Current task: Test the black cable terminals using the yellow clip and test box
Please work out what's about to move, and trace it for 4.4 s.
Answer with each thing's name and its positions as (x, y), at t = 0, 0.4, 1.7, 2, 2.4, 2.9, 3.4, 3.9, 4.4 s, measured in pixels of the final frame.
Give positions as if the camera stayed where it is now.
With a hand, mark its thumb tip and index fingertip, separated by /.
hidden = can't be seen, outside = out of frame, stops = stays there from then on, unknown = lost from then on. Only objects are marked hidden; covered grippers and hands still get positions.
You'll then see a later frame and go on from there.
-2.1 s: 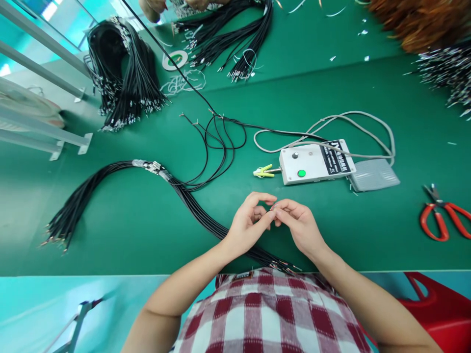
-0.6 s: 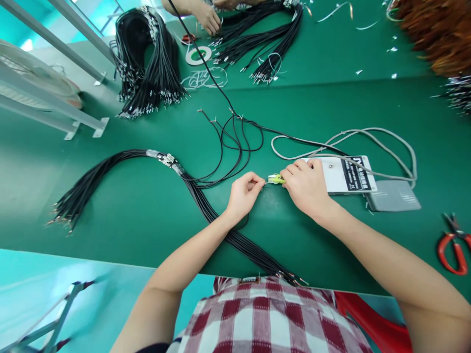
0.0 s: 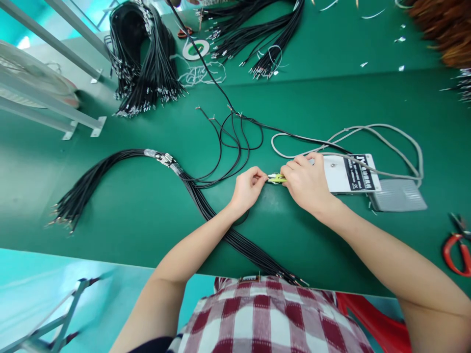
black cable with metal terminals: (255, 185) (254, 185) (221, 160) (221, 160) hidden hidden hidden hidden hidden
black cable with metal terminals: hidden hidden hidden (244, 248) (262, 232) (257, 230) (281, 228) stops
left hand: (267, 177)/(266, 181) (268, 177)/(265, 180) (140, 116)/(153, 121) (247, 255)/(246, 257) (258, 232)/(257, 232) (317, 267)/(313, 272) (296, 228)/(293, 233) (292, 225)/(288, 230) (294, 225)/(288, 224)
right hand: (288, 175)/(283, 179) (287, 183)/(287, 175) (315, 218)/(313, 209) (313, 216)/(310, 208) (307, 228)/(303, 224) (322, 220)/(315, 219) (308, 214)/(301, 220) (298, 225)/(298, 224) (294, 220)/(290, 221)

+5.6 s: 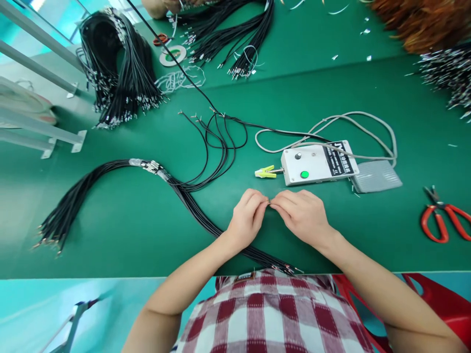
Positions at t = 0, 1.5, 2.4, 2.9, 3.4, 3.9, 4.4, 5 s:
black cable with metal terminals: (258, 208) (242, 187) (242, 192) (226, 192) (241, 179) stops
black cable with metal terminals: hidden hidden hidden hidden (244, 250) (258, 214) stops
left hand: (265, 202)/(267, 205) (253, 171)/(250, 175) (251, 172)/(248, 175) (175, 140)/(176, 148) (245, 253)/(248, 253) (252, 217)/(251, 217) (279, 212)/(280, 210) (280, 213)/(271, 215)
right hand: (275, 203)/(274, 205) (274, 169)/(274, 171) (309, 192)/(305, 190) (300, 207)/(298, 205) (293, 208)/(289, 206) (287, 218)/(285, 205) (289, 215)/(284, 211) (279, 211)/(282, 215)

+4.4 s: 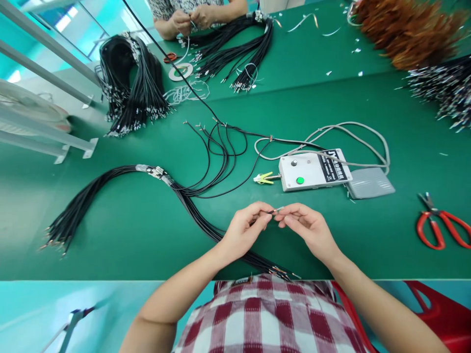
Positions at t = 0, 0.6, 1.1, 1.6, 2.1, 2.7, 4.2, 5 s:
black cable with metal terminals: (261, 216) (259, 218) (259, 218) (260, 211) (259, 212) (248, 203) (241, 193) (241, 196)
left hand: (275, 216)/(276, 214) (276, 217)/(268, 219) (274, 215)/(266, 219) (280, 207)/(276, 204) (271, 202)/(264, 208) (259, 194)/(253, 200) (252, 176)/(249, 179) (250, 177)/(247, 180)
right hand: (284, 218)/(280, 215) (275, 215)/(278, 219) (276, 209)/(273, 213) (272, 209)/(274, 214) (277, 206)/(276, 210) (269, 195)/(268, 196) (270, 176)/(269, 177) (304, 193)/(304, 196)

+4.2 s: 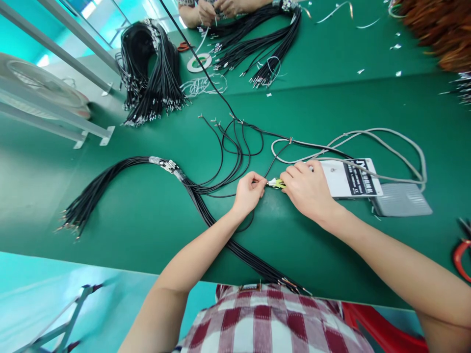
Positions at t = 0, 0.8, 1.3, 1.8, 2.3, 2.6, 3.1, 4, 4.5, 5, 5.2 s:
black cable with metal terminals: (271, 167) (271, 167) (271, 167) (256, 186) hidden hidden hidden hidden hidden hidden hidden
black cable with metal terminals: (253, 196) (253, 199) (218, 151) (221, 155) hidden hidden hidden hidden hidden hidden hidden
small bunch of black cables: (238, 157) (238, 157) (238, 157) (238, 157) (234, 163) (231, 162) (230, 162) (179, 151) (219, 154) stops
left hand: (267, 180)/(263, 183) (265, 181)/(261, 184) (203, 110)/(198, 117) (257, 195)/(254, 190) (213, 159)/(213, 165) (235, 199)/(233, 198) (231, 193)/(221, 170) (192, 153)/(191, 157) (233, 195)/(232, 190) (231, 242)/(232, 238) (231, 241)/(228, 234)
right hand: (287, 181)/(286, 183) (323, 204)/(325, 208) (309, 225)/(305, 223) (305, 223)/(301, 221) (305, 223)/(301, 220) (305, 223)/(301, 220) (304, 224)/(300, 222) (304, 223)/(302, 213) stops

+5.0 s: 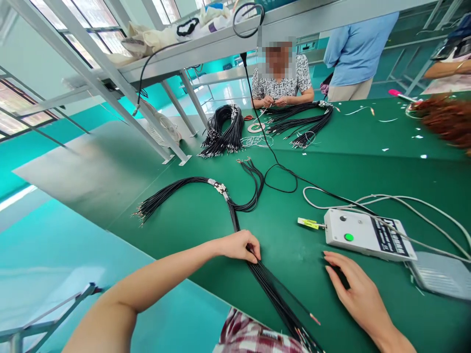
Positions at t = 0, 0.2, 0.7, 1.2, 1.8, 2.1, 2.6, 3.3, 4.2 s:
black cable with metal terminals: (269, 272) (269, 261) (303, 265) (304, 260) (301, 244) (301, 244) (300, 243) (300, 241) (293, 240)
left hand: (258, 264)/(258, 261) (260, 261)/(256, 255) (298, 271)/(300, 267) (317, 261)/(318, 263) (310, 244)/(312, 247) (311, 245)/(313, 242) (310, 243)/(311, 238) (316, 242)/(314, 243) (304, 237)/(300, 240)
right hand: (329, 270)/(326, 259) (330, 268)/(325, 259) (329, 279)/(323, 271) (334, 268)/(328, 262) (321, 243)/(318, 247) (325, 239)/(317, 246) (316, 243)/(312, 244) (311, 245)/(311, 252) (311, 246)/(309, 250)

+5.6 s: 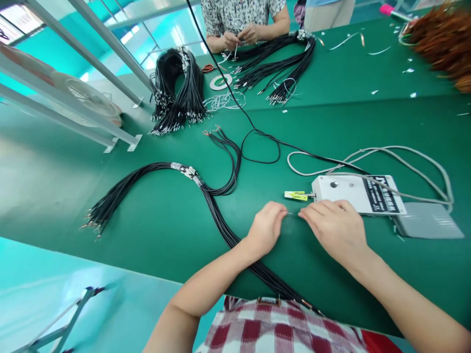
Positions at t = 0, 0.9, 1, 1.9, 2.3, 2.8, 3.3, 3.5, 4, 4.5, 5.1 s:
black cable with metal terminals: (275, 216) (268, 199) (269, 200) (269, 202) (252, 211) (247, 175) (259, 196) stops
black cable with metal terminals: hidden hidden hidden hidden hidden hidden (248, 255) (271, 254) (293, 245) (303, 250) (294, 239)
left hand: (284, 211)/(288, 215) (280, 192)/(281, 195) (281, 192)/(282, 195) (281, 192)/(283, 196) (262, 183)/(261, 185) (236, 182)/(229, 183) (254, 269)/(252, 259) (264, 256)/(260, 255) (304, 248)/(304, 253) (315, 255)/(319, 263) (305, 240)/(304, 244)
right hand: (303, 209)/(306, 215) (304, 192)/(305, 198) (304, 192)/(304, 198) (346, 222)/(344, 223) (343, 223)/(343, 224) (319, 242)/(315, 236) (318, 242)/(312, 238) (319, 242)/(313, 237) (293, 289)/(280, 289) (326, 236)/(317, 237) (319, 237)/(314, 241)

